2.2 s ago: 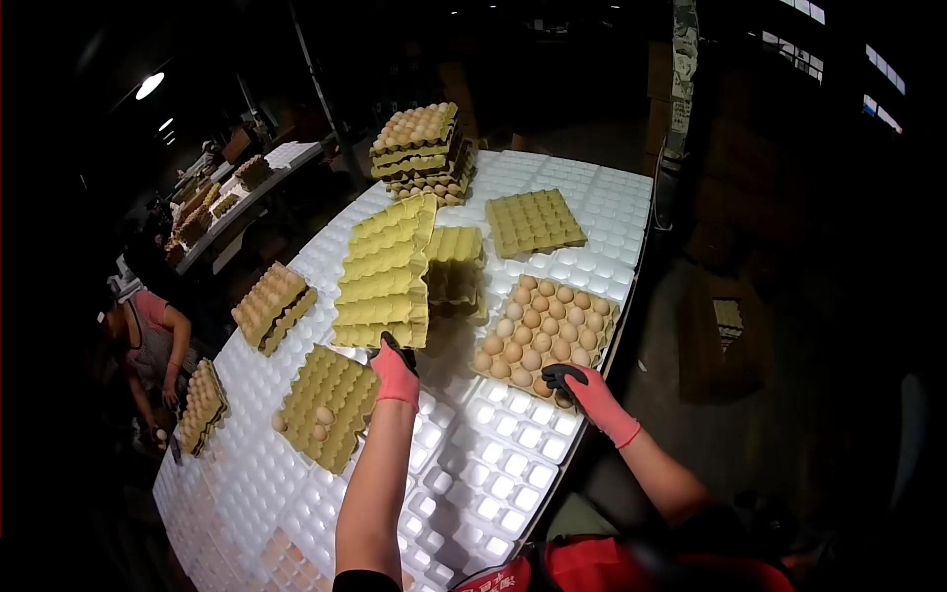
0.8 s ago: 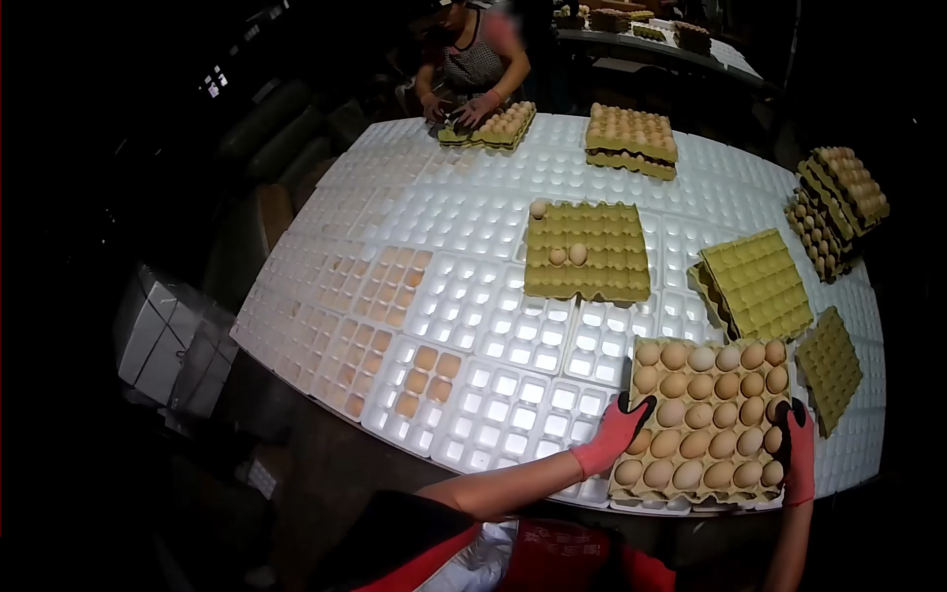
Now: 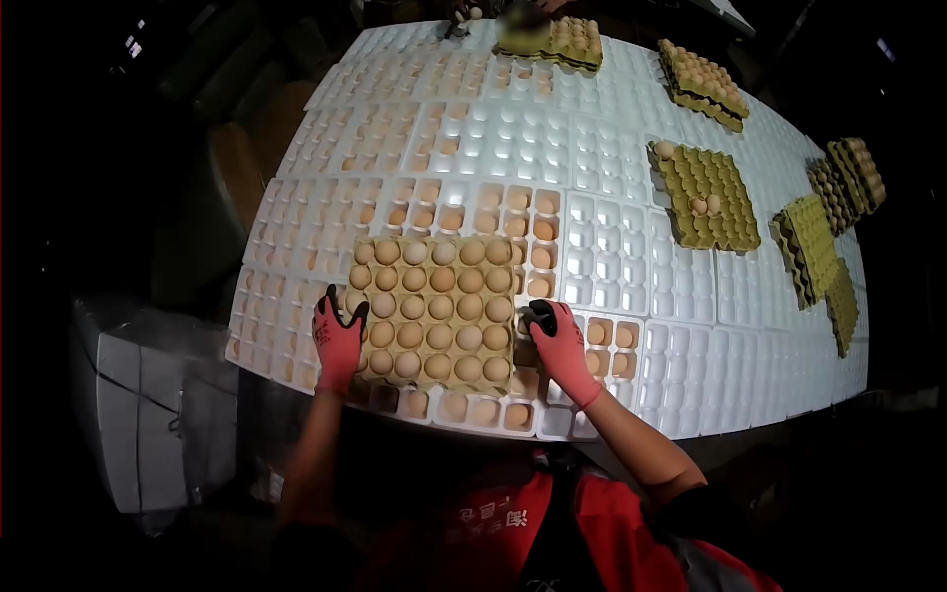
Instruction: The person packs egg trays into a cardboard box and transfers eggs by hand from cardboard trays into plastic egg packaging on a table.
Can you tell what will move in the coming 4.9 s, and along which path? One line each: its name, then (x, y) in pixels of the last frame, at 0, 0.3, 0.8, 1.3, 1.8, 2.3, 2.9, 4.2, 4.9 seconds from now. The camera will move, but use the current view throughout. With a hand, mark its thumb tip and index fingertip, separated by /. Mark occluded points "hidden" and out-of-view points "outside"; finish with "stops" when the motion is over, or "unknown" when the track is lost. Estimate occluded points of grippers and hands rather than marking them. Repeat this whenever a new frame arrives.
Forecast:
pale egg: (496, 369) (498, 371) (539, 331) (587, 274) (578, 290) stops
light brown egg: (469, 367) (462, 366) (464, 340) (559, 365) hidden hidden hidden hidden hidden
cream egg: (499, 308) (499, 308) (499, 308) (499, 308) (499, 302) (504, 266) (492, 168) hidden hidden
light brown egg: hidden hidden hidden hidden hidden (465, 281) (448, 178) hidden hidden
pale egg: hidden hidden hidden hidden hidden hidden (444, 254) (460, 223) hidden
left hand: (367, 315)/(346, 293) (460, 386)/(470, 364) (481, 344)/(482, 321) (566, 378)/(568, 349) (472, 344)/(470, 310) (471, 296)/(467, 275) (441, 176)/(440, 185) (431, 381)/(436, 358) (382, 365)/(379, 342)
right hand: (531, 325)/(538, 306) (500, 379)/(504, 355) (547, 340)/(554, 327) (594, 281)/(593, 263) (507, 333)/(495, 302) (505, 274)/(514, 239) (503, 158)/(494, 181) (461, 226)/(454, 208) (445, 326)/(440, 299)

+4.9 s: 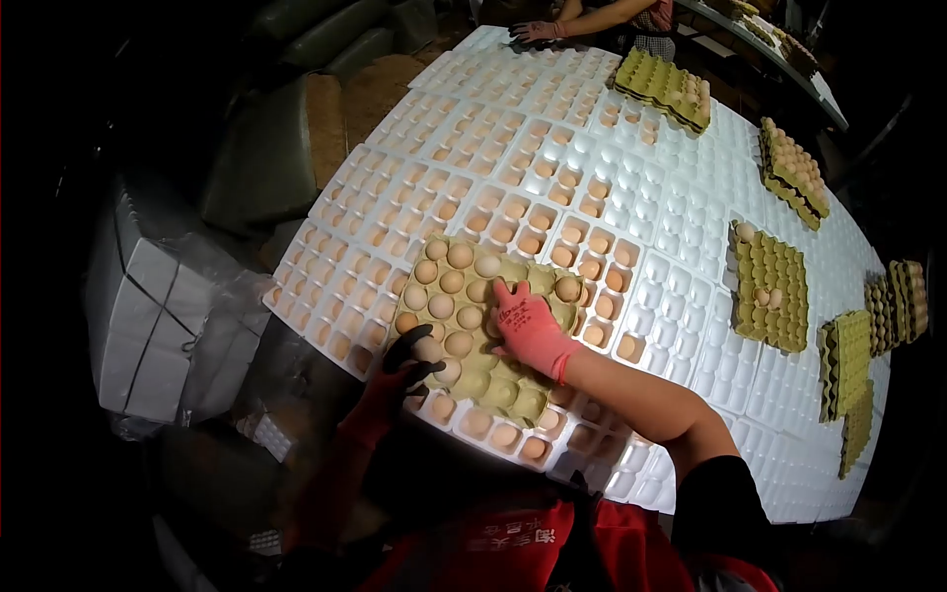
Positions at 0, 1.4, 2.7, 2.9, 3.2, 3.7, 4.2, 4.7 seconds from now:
cream egg: hidden hidden (524, 292) (562, 291) (594, 283) (797, 301) hidden hidden
light brown egg: hidden hidden hidden hidden hidden hidden (396, 353) (387, 335)
left hand: (430, 368)/(431, 344) (645, 242)/(650, 216) (451, 364)/(461, 337) (454, 353)/(463, 333) (479, 295)/(471, 292) (484, 295)/(482, 289) (381, 364)/(385, 342) (372, 342)/(368, 323)
right hand: (499, 346)/(501, 319) (697, 306)/(702, 286) (542, 293)/(538, 270) (556, 302)/(564, 277) (578, 295)/(598, 277) (794, 290)/(797, 292) (446, 395)/(440, 358) (421, 345)/(429, 325)

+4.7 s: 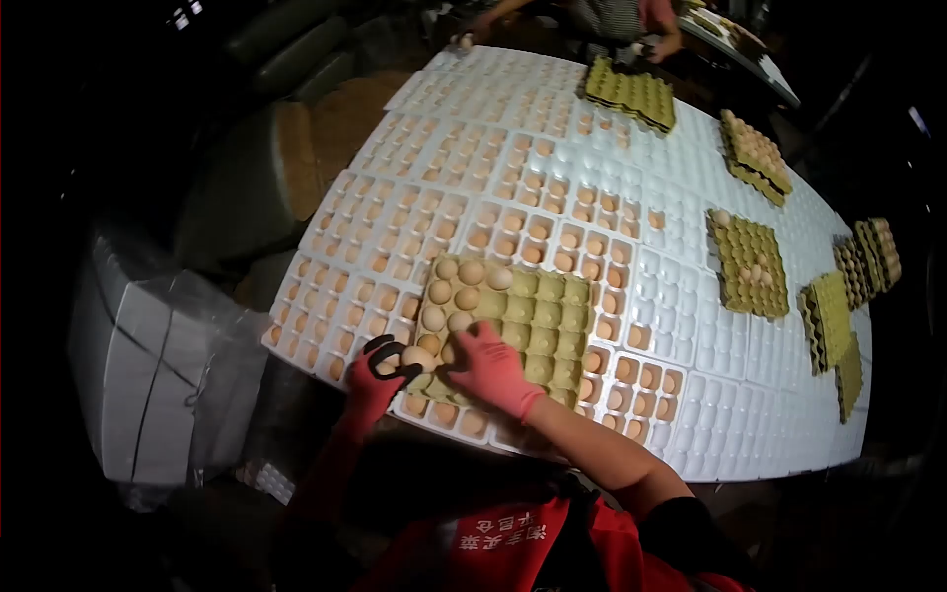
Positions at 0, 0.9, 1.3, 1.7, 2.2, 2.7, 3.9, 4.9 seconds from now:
brown egg: hidden (472, 343) (472, 343) (444, 345) (400, 334) (398, 312) (657, 337) hidden
pale egg: hidden (439, 318) (439, 318) (439, 318) (426, 305) (412, 292) (656, 320) hidden
whitish egg: (500, 277) (500, 277) (500, 277) (500, 277) (488, 299) (497, 279) hidden hidden
left hand: (403, 367)/(394, 349) (646, 317)/(657, 290) (661, 282)/(669, 254) (450, 359)/(453, 332) (414, 335)/(407, 316) (404, 290)/(414, 273) (666, 335)/(666, 321) (582, 322)/(584, 306)
right hand: (457, 363)/(461, 342) (679, 336)/(687, 318) (704, 337)/(708, 318) (598, 347)/(592, 326) (479, 314)/(488, 284) (515, 288)/(516, 249) (701, 301)/(713, 276) (686, 318)/(689, 296)

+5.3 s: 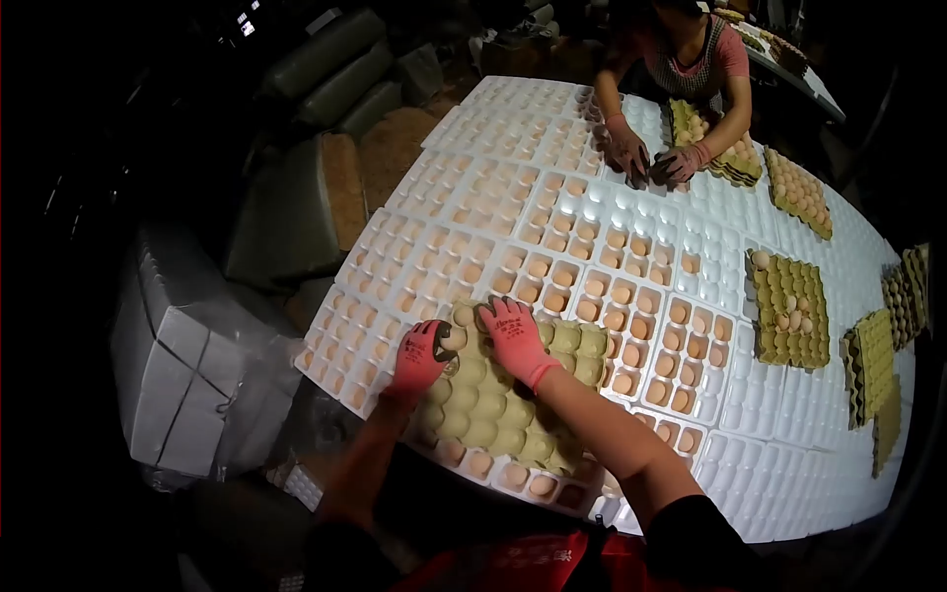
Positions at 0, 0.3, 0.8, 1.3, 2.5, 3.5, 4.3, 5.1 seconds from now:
tan cardboard egg tray: (506, 391) (506, 391) (506, 391) (506, 391) (683, 372) (872, 358) (827, 279) (827, 279)
light brown egg: (485, 315) (494, 330) (725, 377) hidden hidden hidden hidden hidden
light brown egg: (453, 339) (447, 317) (543, 356) (713, 368) hidden hidden hidden hidden
light brown egg: (463, 315) (464, 314) (565, 334) hidden hidden hidden hidden hidden
left hand: (449, 349)/(446, 329) (456, 327)/(452, 305) (564, 314)/(590, 335) (733, 343)/(736, 354) (617, 418)/(614, 394) (859, 390)/(855, 371) unknown
right hand: (490, 340)/(483, 309) (497, 333)/(496, 317) (721, 383)/(737, 367) (749, 422)/(774, 391) (793, 478)/(800, 461) unknown

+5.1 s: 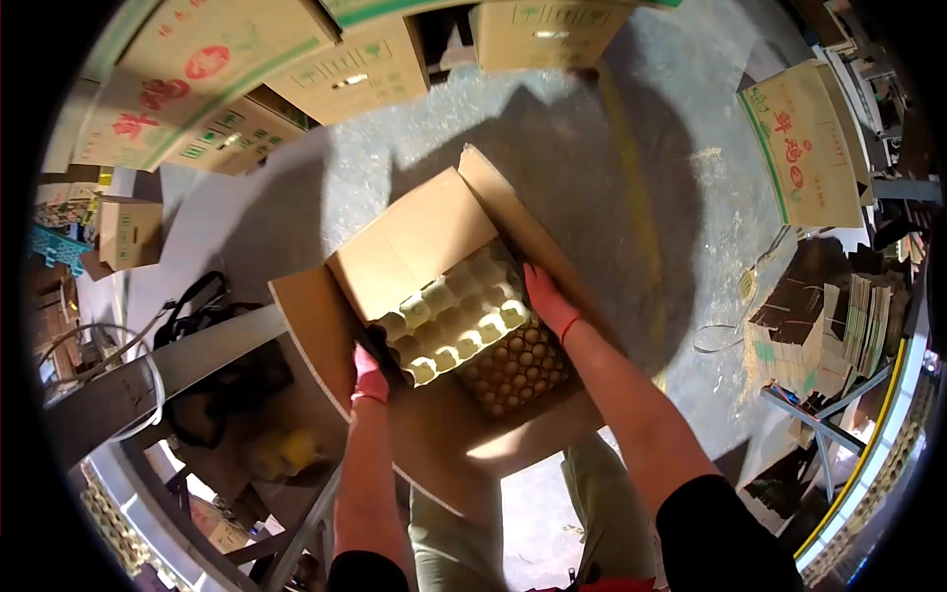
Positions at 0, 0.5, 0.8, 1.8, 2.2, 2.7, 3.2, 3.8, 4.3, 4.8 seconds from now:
stack of filled egg trays: (456, 324) (466, 332) (464, 338) (506, 436) outside outside outside outside outside outside
tan empty egg tray: (451, 314) (460, 321) (458, 329) (514, 467) outside outside outside outside outside hidden
left hand: (366, 323)/(379, 334) (376, 293)/(384, 304) (375, 289)/(383, 299) (389, 449)/(403, 438) outside outside outside outside outside unknown

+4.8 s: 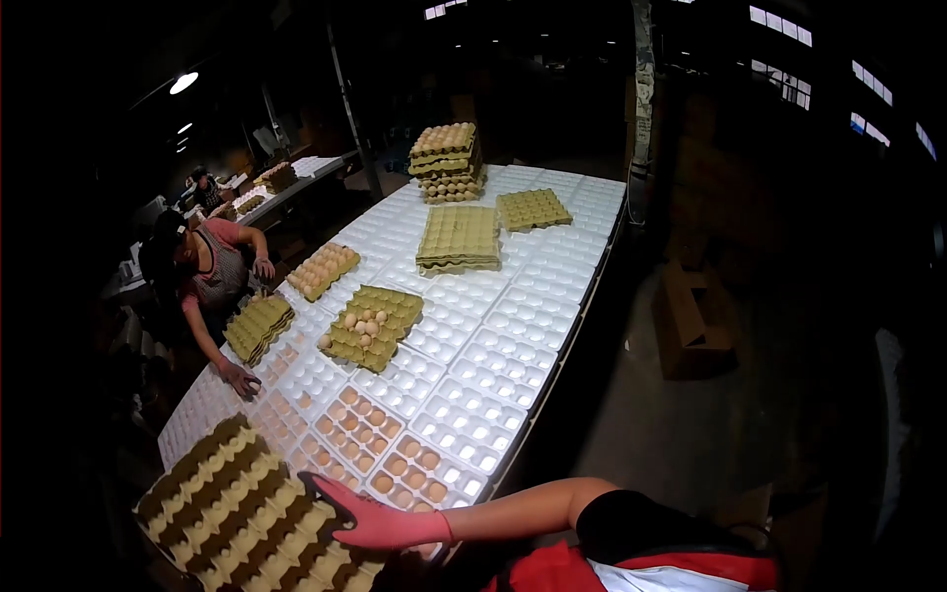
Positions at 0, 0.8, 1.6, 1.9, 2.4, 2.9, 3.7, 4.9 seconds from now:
olive empty egg tray: (534, 209) (534, 209) (534, 209) (531, 208) (458, 204) (457, 232) (487, 187) (535, 181)
stack of empty egg trays: (460, 241) (460, 241) (460, 241) (460, 241) (460, 241) (462, 240) (485, 198) (534, 185)
olive tray with a few eggs: (371, 327) (371, 327) (371, 327) (371, 327) (371, 327) (371, 327) (371, 327) (409, 268)
tan empty egg tray: (249, 518) (526, 253) (460, 234) (459, 234) (459, 234) hidden hidden hidden
left hand: outside/(227, 579) (521, 371)/(504, 354) (520, 361)/(509, 347) (515, 307)/(502, 294) (523, 300)/(512, 291) (520, 354)/(508, 351) (436, 376)/(432, 376) (396, 305)/(386, 306)
right hand: (343, 520)/(330, 457) (570, 252)/(571, 242) (502, 219)/(512, 207) (538, 227)/(536, 211) (458, 228)/(457, 214) (480, 231)/(490, 220) (519, 195)/(512, 197) (454, 249)/(449, 247)

